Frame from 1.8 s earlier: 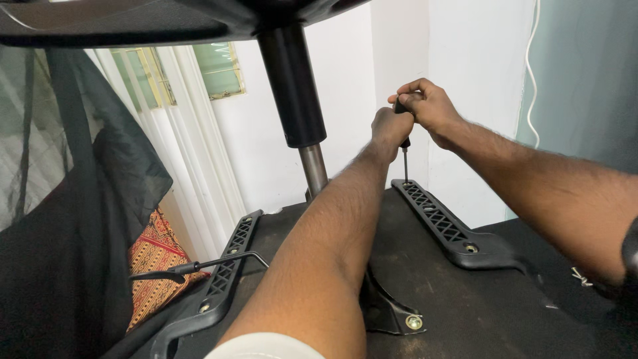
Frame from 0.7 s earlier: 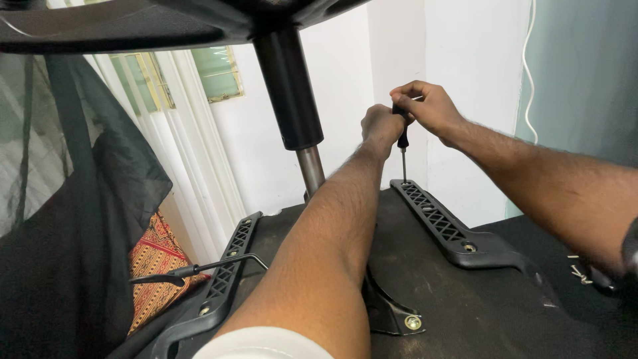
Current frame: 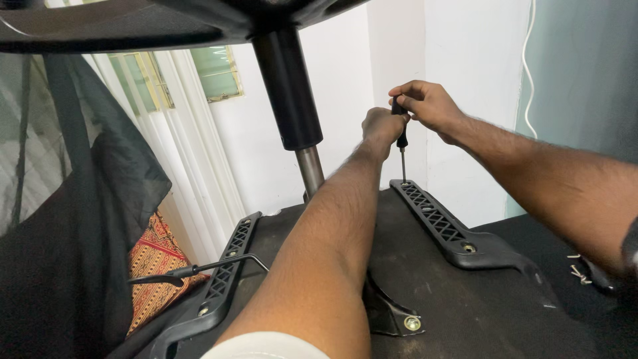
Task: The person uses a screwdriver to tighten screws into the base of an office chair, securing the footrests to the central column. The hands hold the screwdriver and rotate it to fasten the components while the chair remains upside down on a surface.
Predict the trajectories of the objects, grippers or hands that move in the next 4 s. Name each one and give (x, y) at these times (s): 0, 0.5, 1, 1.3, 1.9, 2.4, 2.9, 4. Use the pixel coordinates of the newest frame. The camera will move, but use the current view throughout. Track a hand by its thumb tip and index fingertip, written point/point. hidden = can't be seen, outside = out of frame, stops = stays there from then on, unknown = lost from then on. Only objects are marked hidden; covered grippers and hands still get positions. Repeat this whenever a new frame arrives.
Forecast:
left hand: (407, 117)/(401, 126) (414, 120)/(404, 128) (410, 122)/(404, 125) (415, 122)/(398, 125) (410, 121)/(390, 122) (405, 115)/(406, 125) (409, 119)/(386, 117) (407, 116)/(408, 126)

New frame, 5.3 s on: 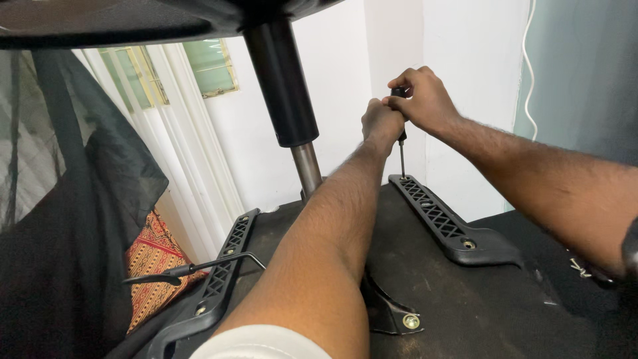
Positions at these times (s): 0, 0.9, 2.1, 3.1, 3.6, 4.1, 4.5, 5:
left hand: (407, 110)/(392, 112) (412, 112)/(389, 111) (407, 109)/(406, 121) (405, 112)/(407, 118) (407, 109)/(395, 114) (408, 104)/(403, 115) (411, 103)/(406, 114) (411, 104)/(397, 111)
right hand: (389, 99)/(396, 87) (396, 94)/(400, 88) (404, 91)/(396, 90) (399, 89)/(394, 88) (393, 90)/(399, 86) (397, 86)/(398, 82) (400, 82)/(403, 80) (392, 86)/(396, 80)

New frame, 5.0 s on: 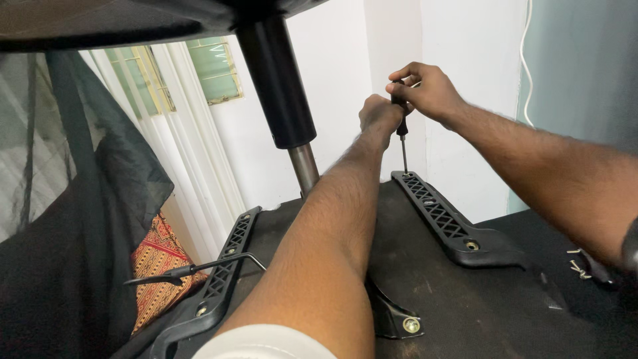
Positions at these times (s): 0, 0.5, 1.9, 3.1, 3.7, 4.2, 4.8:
right hand: (391, 87)/(395, 82) (401, 83)/(395, 80) (388, 92)/(397, 82) (394, 87)/(388, 83) (393, 88)/(397, 82) (402, 84)/(393, 81) (404, 81)/(395, 79)

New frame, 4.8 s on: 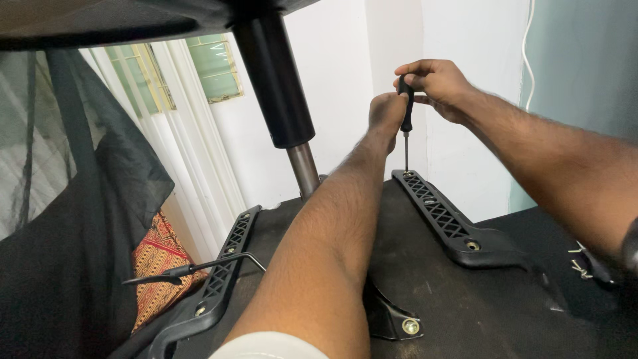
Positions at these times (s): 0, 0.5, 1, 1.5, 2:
left hand: (407, 94)/(411, 108) (410, 100)/(403, 108) (414, 96)/(416, 107) (423, 102)/(403, 106) (412, 99)/(413, 107)
right hand: (407, 78)/(397, 76) (393, 84)/(393, 77) (409, 81)/(405, 71) (397, 82)/(406, 77) (406, 80)/(400, 78)

